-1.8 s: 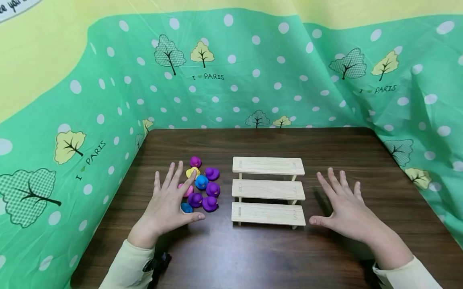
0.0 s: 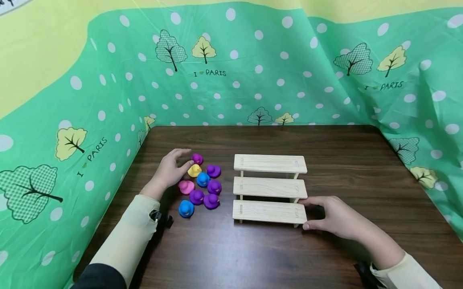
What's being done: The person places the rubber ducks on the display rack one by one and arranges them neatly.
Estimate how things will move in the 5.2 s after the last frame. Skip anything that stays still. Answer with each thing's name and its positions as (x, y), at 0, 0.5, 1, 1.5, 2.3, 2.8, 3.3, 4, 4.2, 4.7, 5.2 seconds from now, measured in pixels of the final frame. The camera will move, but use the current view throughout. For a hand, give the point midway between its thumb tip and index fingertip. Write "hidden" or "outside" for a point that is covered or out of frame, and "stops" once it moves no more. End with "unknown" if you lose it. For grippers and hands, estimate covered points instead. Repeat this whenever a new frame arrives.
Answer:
magenta rubber duck: (197, 159) (198, 159) (198, 159) (195, 154) (211, 150) (223, 150) (236, 151) (256, 153) (262, 155) (277, 157) (290, 159)
left hand: (198, 157) (201, 155) (203, 159) (200, 155) (215, 151) (228, 150) (241, 151) (263, 154) (269, 155) (285, 156) (301, 158)

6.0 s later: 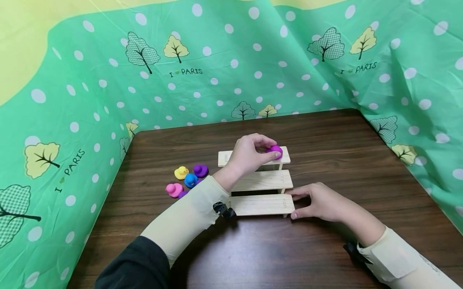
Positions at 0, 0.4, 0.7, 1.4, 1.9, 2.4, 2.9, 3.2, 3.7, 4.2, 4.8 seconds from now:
left hand: (286, 151) (284, 150) (276, 147) (245, 140) (221, 141) (199, 148) (189, 161) (188, 168) (189, 171) (186, 168) (189, 162)

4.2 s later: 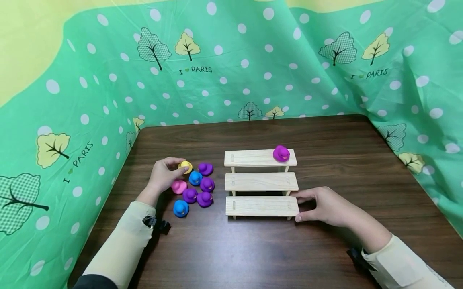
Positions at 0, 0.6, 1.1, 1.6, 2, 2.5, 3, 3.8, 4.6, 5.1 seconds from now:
yellow rubber duck: (185, 167) (190, 162) (194, 158) (201, 154) (210, 150) (221, 149) (233, 149) (251, 152) (258, 155) (257, 154)
left hand: (192, 166) (195, 160) (199, 156) (208, 151) (215, 148) (227, 147) (239, 146) (259, 150) (267, 153) (263, 151)

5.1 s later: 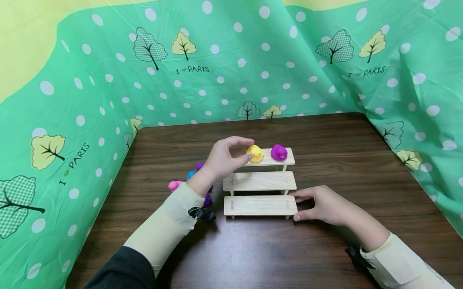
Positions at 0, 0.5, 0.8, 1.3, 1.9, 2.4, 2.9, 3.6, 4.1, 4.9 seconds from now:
blue rubber duck: (192, 176) (192, 176) (192, 176) (192, 176) (192, 178) (193, 178) (190, 174) (191, 165) (195, 161) (205, 156)
left hand: (260, 150) (238, 147) (223, 150) (200, 164) (200, 179) (200, 179) (198, 174) (195, 164) (200, 160) (211, 155)

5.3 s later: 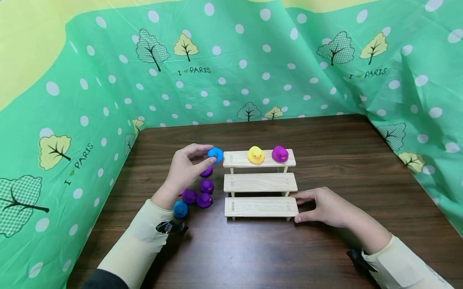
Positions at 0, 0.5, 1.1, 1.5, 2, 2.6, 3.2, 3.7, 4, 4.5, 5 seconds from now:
blue rubber duck: (215, 155) (227, 156) (234, 155) stops
left hand: (220, 154) (232, 154) (244, 153) (244, 154) (235, 154) (198, 162) (182, 182) (182, 188) (183, 189) (184, 190) (182, 184)

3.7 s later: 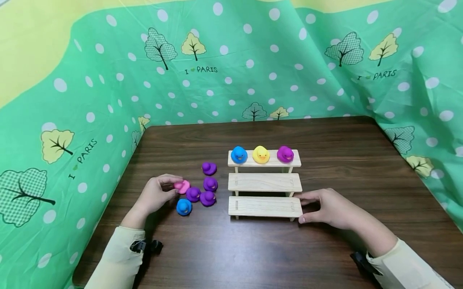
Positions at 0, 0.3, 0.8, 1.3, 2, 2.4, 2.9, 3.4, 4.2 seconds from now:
pink rubber duck: (182, 186) (182, 186) (181, 186) (180, 181) (188, 175) (196, 175) (211, 177) (231, 179) (258, 181)
left hand: (187, 187) (188, 187) (189, 188) (187, 182) (192, 176) (201, 176) (217, 178) (237, 181) (263, 183)

